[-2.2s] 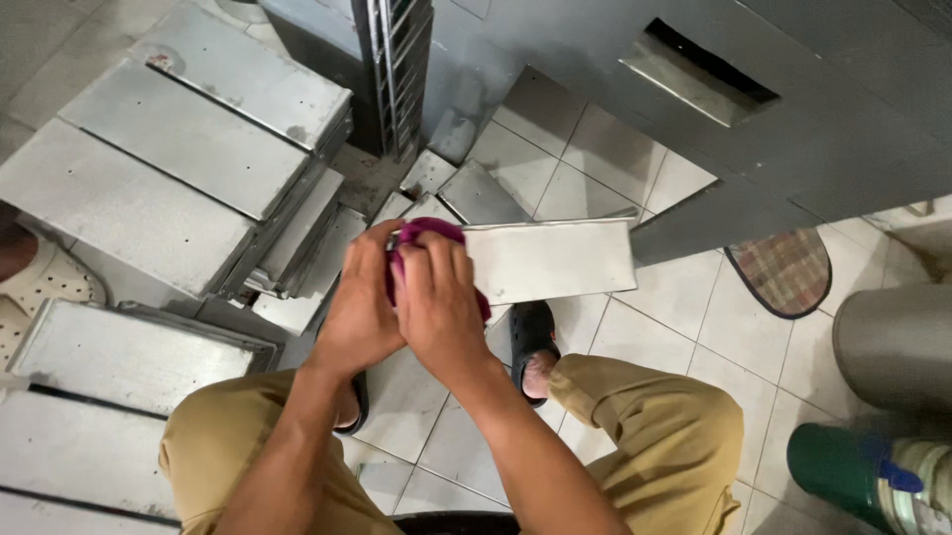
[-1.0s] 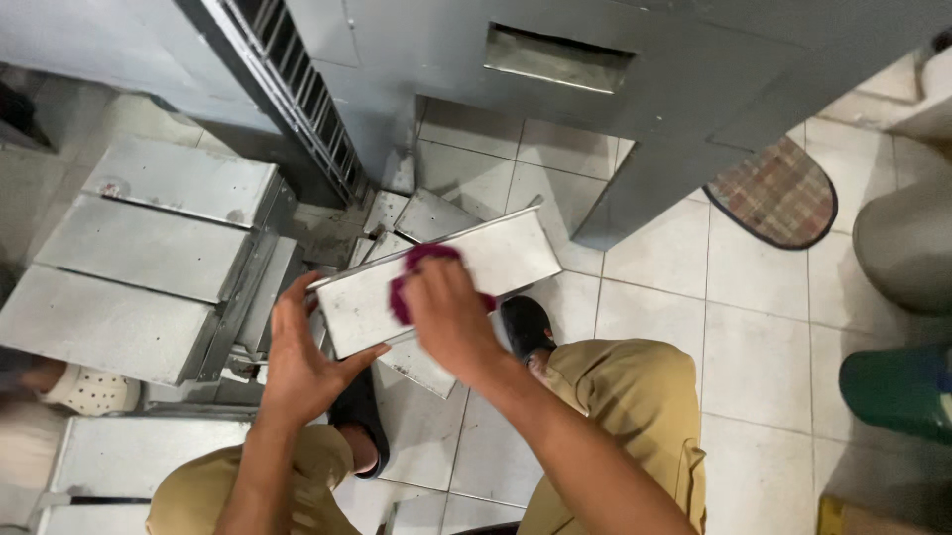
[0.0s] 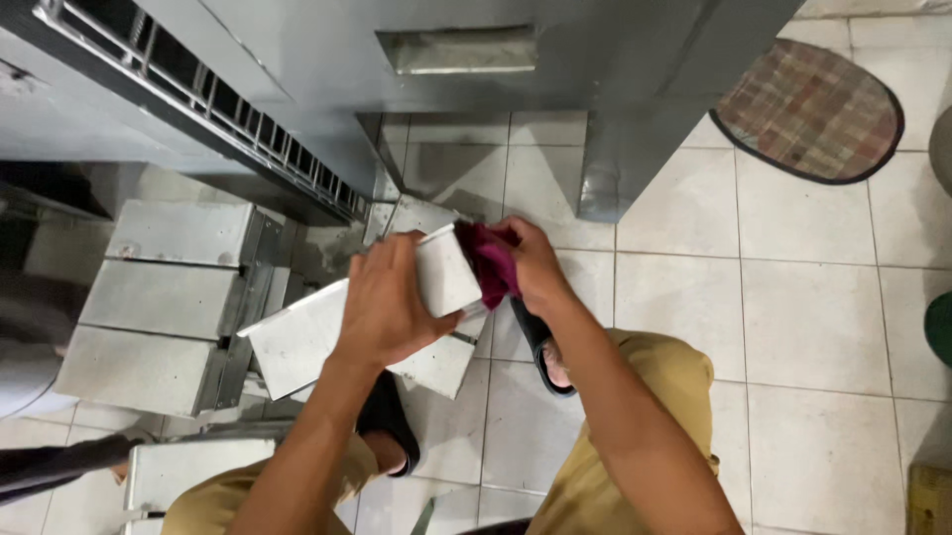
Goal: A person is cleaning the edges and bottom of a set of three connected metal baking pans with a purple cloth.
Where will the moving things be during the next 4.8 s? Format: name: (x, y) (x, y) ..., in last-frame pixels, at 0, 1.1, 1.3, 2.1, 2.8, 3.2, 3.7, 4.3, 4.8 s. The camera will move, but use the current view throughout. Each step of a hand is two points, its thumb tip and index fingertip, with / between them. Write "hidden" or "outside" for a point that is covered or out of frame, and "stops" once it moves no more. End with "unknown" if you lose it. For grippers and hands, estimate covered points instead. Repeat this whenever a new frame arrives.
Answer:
set of three connected metal baking pans: (364, 314) (391, 309) (385, 305) (388, 313) (408, 309) stops
purple cloth: (488, 260) (437, 266) (304, 368) (380, 287) (436, 252) (348, 322) (348, 329) (377, 302) (403, 256)
left hand: (460, 322)/(423, 243) (357, 394)/(299, 348) (347, 398)/(294, 358) (350, 399)/(300, 357) (365, 394)/(314, 357) (368, 397)/(321, 366) (367, 399)/(323, 364) (365, 394)/(325, 372) (376, 400)/(332, 370)
right hand: (477, 237)/(479, 235) (433, 252)/(438, 243) (293, 389)/(288, 384) (387, 303)/(373, 296) (427, 253)/(425, 244) (353, 348)/(327, 340) (360, 351)/(329, 342) (391, 321)/(366, 305) (408, 270)/(398, 250)

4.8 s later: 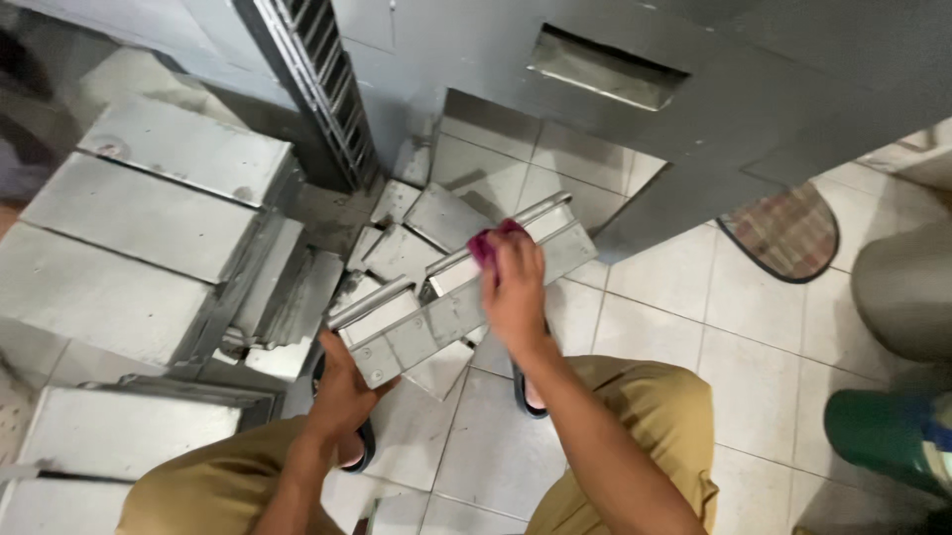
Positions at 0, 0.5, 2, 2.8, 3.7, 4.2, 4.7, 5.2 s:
purple cloth: (495, 244) (548, 223) (540, 225) (529, 236) (568, 221) (511, 263) (415, 344) (362, 347)
left hand: (402, 382)/(357, 340) (399, 377)/(352, 325) (398, 376)/(351, 322) (401, 380)/(361, 350) (391, 384)/(359, 356) (400, 375)/(358, 347) (395, 374)/(336, 324) (392, 379)/(352, 324)
right hand: (495, 259)/(493, 236) (538, 243)/(535, 227) (531, 248)/(531, 225) (535, 250)/(536, 225) (564, 239)/(551, 220) (507, 290)/(496, 283) (447, 340)/(438, 322) (380, 367)/(348, 358)

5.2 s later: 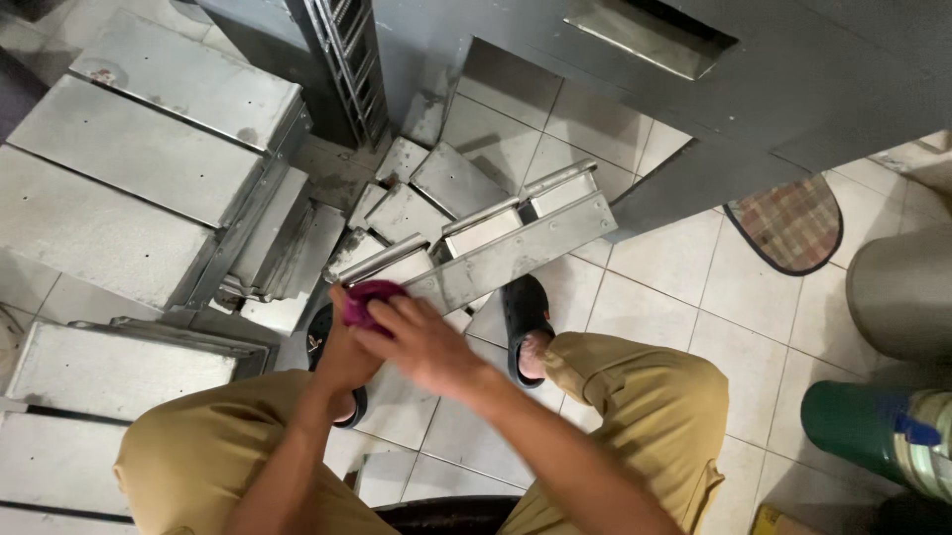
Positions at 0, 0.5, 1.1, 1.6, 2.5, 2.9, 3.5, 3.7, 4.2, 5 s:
set of three connected metal baking pans: (479, 256) (492, 251) (490, 257) (523, 241) (406, 346) (414, 325) (427, 305) (425, 300) (433, 312) (419, 299)
purple cloth: (372, 303) (605, 184) (665, 215) (682, 209) (403, 269) (471, 238) (414, 256) (523, 209) (527, 204) (466, 220)
left hand: (395, 339)/(357, 282) (411, 355)/(350, 278) (575, 270)/(554, 174) (568, 205)/(485, 144) (395, 322)/(310, 317) (399, 333)/(320, 310) (394, 327)/(316, 301) (388, 335)/(318, 301) (397, 339)/(327, 303) (376, 329)/(311, 300)
right hand: (389, 324)/(357, 314) (601, 209)/(598, 184) (668, 221)/(684, 199) (689, 210)/(710, 192) (430, 278)/(422, 249) (469, 246)/(465, 235) (427, 270)/(426, 252) (516, 216)/(508, 220) (518, 219)/(512, 209) (415, 304)/(409, 271)

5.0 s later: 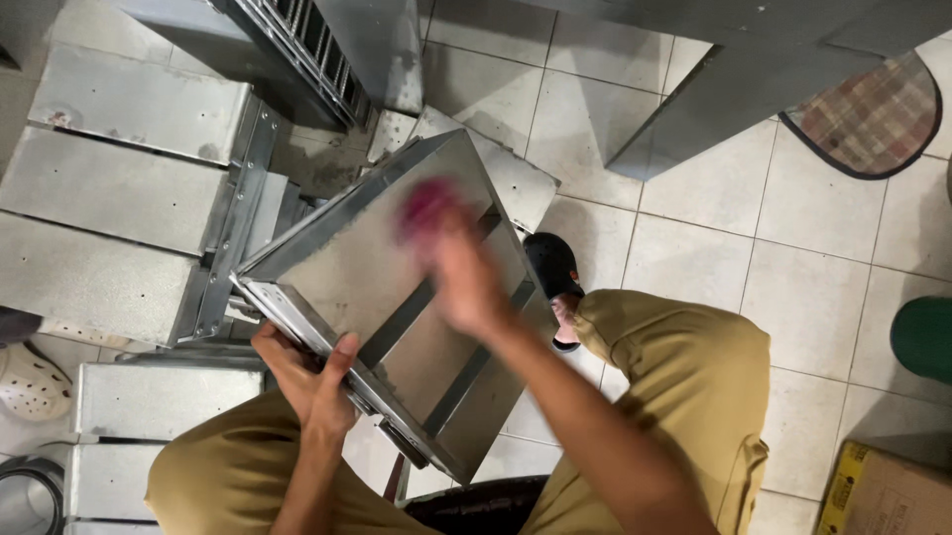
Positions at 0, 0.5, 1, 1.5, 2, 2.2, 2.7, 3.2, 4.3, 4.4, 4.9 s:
set of three connected metal baking pans: (405, 300) (410, 316) (411, 315) (407, 312) (420, 326) (422, 338) (440, 349) (423, 332) (379, 304) (370, 304) (394, 319)
purple cloth: (427, 213) (454, 191) (454, 194) (484, 178) (498, 188) (418, 245) (494, 230) (516, 183) (518, 241) (523, 274) (453, 237)
left hand: (359, 344)/(290, 322) (365, 350)/(297, 327) (357, 345)/(296, 327) (368, 352)/(297, 325) (405, 376)/(311, 326) (414, 369)/(326, 326) (421, 383)/(337, 329) (391, 366)/(302, 322) (310, 350)/(232, 322) (293, 340)/(233, 328) (354, 325)/(277, 330)
right hand: (386, 317)/(370, 285) (439, 245)/(435, 213) (459, 224)/(449, 208) (471, 198)/(462, 169) (499, 198)/(482, 187) (437, 242)/(420, 238) (503, 215)/(490, 220) (528, 185)/(521, 170) (510, 228)/(515, 211) (508, 256)/(511, 242) (454, 245)/(470, 219)

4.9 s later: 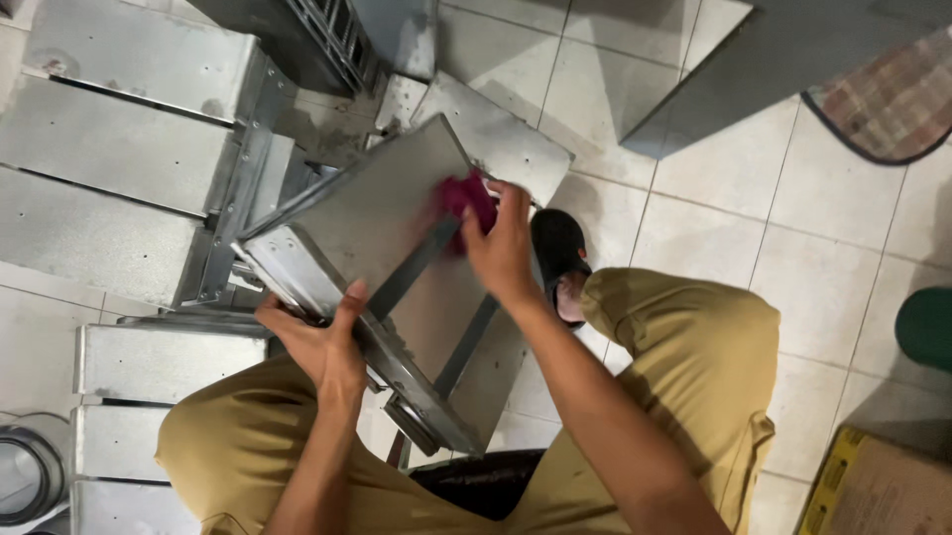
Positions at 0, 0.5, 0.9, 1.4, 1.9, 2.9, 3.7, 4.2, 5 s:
set of three connected metal baking pans: (405, 285) (419, 301) (410, 301) (412, 298) (412, 300) (415, 298) (420, 300) (411, 295) (409, 307)
purple cloth: (466, 204) (472, 217) (451, 218) (451, 237) (443, 240) (464, 228) (456, 238) (419, 254) (392, 281)
left hand: (364, 289)/(283, 293) (377, 278)/(301, 293) (371, 271)/(298, 296) (378, 266)/(297, 288) (379, 262)/(298, 285) (388, 276)/(306, 288) (387, 271)/(309, 283) (372, 270)/(300, 291) (369, 266)/(300, 291)
right hand: (466, 212)/(484, 186) (483, 226)/(473, 211) (441, 242)/(441, 241) (456, 239)/(449, 228) (461, 240)/(456, 227) (480, 221)/(483, 213) (471, 235)/(473, 227) (441, 254)/(442, 242) (395, 293)/(404, 275)

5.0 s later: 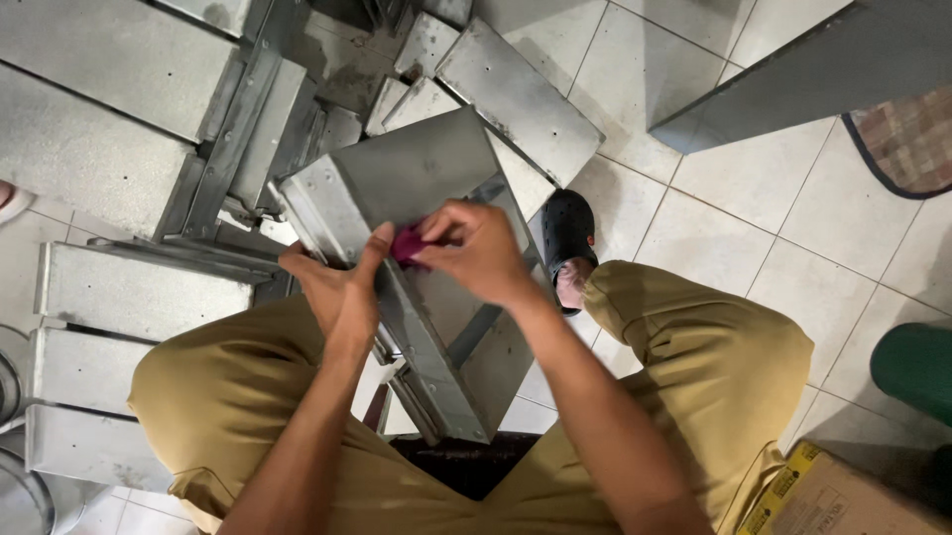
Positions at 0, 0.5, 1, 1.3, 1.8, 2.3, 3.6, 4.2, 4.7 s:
purple cloth: (411, 245) (428, 243) (473, 196) (497, 186) (496, 193) (406, 289) (504, 201) (442, 257) (466, 181)
left hand: (388, 226)/(305, 240) (396, 232)/(308, 237) (393, 230)/(309, 239) (395, 233)/(307, 239) (379, 236)/(301, 242) (361, 228)/(294, 245) (362, 222)/(297, 249) (370, 218)/(301, 245) (370, 215)/(300, 248)
right hand: (412, 258)/(424, 240) (443, 256)/(436, 241) (475, 208)/(478, 196) (495, 193)/(510, 192) (496, 195)/(510, 196) (428, 310)/(420, 288) (497, 238)/(497, 204) (453, 307)/(448, 269) (479, 210)/(480, 179)

